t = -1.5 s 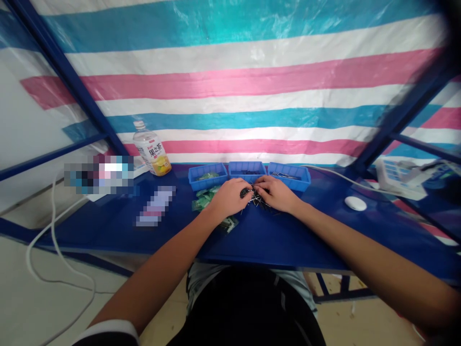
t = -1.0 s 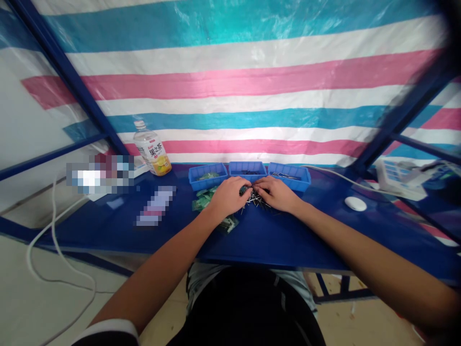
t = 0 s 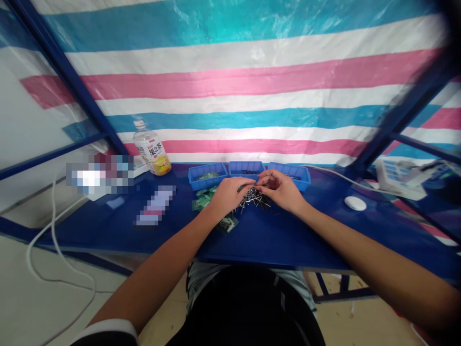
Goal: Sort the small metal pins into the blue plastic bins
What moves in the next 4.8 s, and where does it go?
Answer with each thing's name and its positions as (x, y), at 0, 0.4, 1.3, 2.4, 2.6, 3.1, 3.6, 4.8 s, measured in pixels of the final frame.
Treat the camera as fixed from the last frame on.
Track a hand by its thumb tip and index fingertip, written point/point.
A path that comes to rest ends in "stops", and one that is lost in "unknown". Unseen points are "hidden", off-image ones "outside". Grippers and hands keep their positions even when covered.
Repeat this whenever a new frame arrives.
left hand: (252, 186)/(257, 183) (254, 185)/(259, 174) (254, 187)/(259, 182) (256, 188)/(256, 178) (258, 188)/(258, 176) (257, 192)/(256, 170) (260, 188)/(261, 171) (257, 187)/(256, 181)
right hand: (258, 188)/(259, 179) (259, 193)/(256, 182) (258, 191)/(257, 188) (262, 190)/(260, 189) (263, 192)/(262, 191) (258, 196)/(256, 179) (263, 195)/(260, 182) (263, 189)/(254, 184)

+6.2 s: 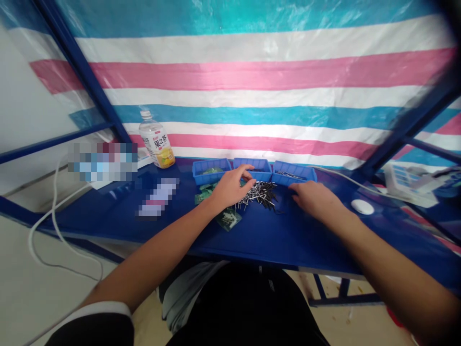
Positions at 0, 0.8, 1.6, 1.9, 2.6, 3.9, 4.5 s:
left hand: (254, 181)/(257, 170) (255, 182)/(258, 171) (258, 186)/(266, 181) (257, 186)/(263, 183) (260, 185)/(263, 178) (254, 182)/(252, 175) (254, 187)/(260, 178)
right hand: (297, 195)/(292, 193) (280, 194)/(275, 191) (264, 185)/(263, 179) (264, 184)/(266, 178) (266, 188)/(261, 177) (263, 184)/(263, 180) (262, 186)/(261, 185)

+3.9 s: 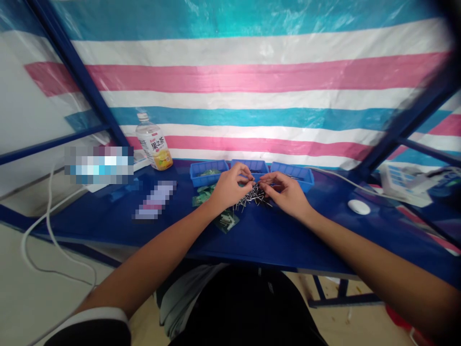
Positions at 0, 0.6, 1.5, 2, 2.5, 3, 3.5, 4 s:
left hand: (252, 184)/(250, 177) (252, 189)/(258, 179) (258, 186)/(258, 169) (257, 193)/(257, 189) (255, 194)/(258, 190) (255, 194)/(257, 190) (256, 192)/(257, 191) (258, 189)/(260, 189)
right hand: (262, 185)/(261, 181) (260, 187)/(259, 186) (261, 188)/(259, 189) (264, 175)/(265, 181) (263, 193)/(257, 192) (266, 192)/(261, 193) (267, 188)/(259, 181) (261, 189)/(262, 182)

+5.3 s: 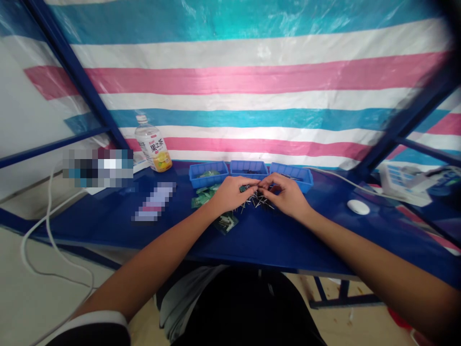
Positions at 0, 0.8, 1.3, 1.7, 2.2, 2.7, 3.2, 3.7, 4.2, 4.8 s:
pile of small metal pins: (257, 199) (255, 197) (255, 198) (254, 196) (249, 197) (247, 197) (254, 197) stops
left hand: (257, 188)/(265, 185) (251, 188)/(251, 175) (254, 189)/(259, 179) (248, 179)/(253, 167) (241, 177)/(250, 166) (248, 179)/(251, 167) (252, 182)/(257, 178) (253, 185)/(258, 183) (254, 187)/(254, 184) (256, 187)/(259, 175)
right hand: (263, 190)/(261, 188) (262, 188)/(259, 183) (261, 190)/(258, 189) (263, 179)/(260, 181) (251, 202)/(243, 197) (252, 200)/(246, 202) (262, 187)/(259, 186) (260, 191)/(256, 190) (262, 188)/(260, 188) (265, 191)/(259, 176)

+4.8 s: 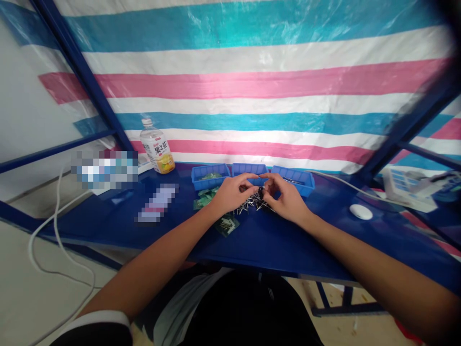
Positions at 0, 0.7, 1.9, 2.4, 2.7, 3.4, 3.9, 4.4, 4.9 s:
left hand: (258, 190)/(261, 178) (256, 188)/(259, 186) (255, 191)/(258, 186) (255, 199)/(259, 196) (253, 197)/(257, 194) (248, 192)/(257, 182) (248, 191)/(258, 181) (252, 190)/(258, 184) (254, 188)/(261, 185)
right hand: (267, 194)/(261, 179) (262, 193)/(260, 190) (262, 190)/(258, 190) (261, 187)/(260, 192) (269, 179)/(267, 183) (256, 199)/(250, 193) (256, 199)/(252, 196) (260, 190)/(257, 186) (261, 193)/(258, 192)

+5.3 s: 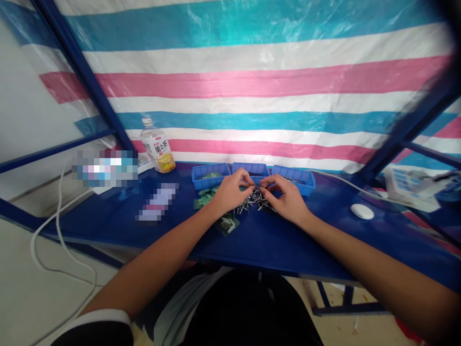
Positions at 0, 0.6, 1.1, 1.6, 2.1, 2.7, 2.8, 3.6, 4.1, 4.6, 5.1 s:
left hand: (253, 188)/(251, 184) (257, 188)/(255, 179) (258, 200)/(259, 193) (254, 197)/(257, 192) (254, 197)/(257, 193) (255, 197)/(257, 194) (255, 197)/(257, 194) (255, 197)/(258, 192) (255, 198)/(261, 193) (256, 197)/(260, 192) (261, 196)/(263, 191)
right hand: (263, 190)/(260, 185) (260, 194)/(258, 195) (275, 172)/(274, 183) (260, 215)/(274, 203) (262, 206)/(271, 204) (268, 217)/(282, 212) (267, 212)/(280, 212) (268, 207)/(274, 205) (266, 198)/(261, 193) (267, 195)/(264, 196) (268, 190)/(266, 184)

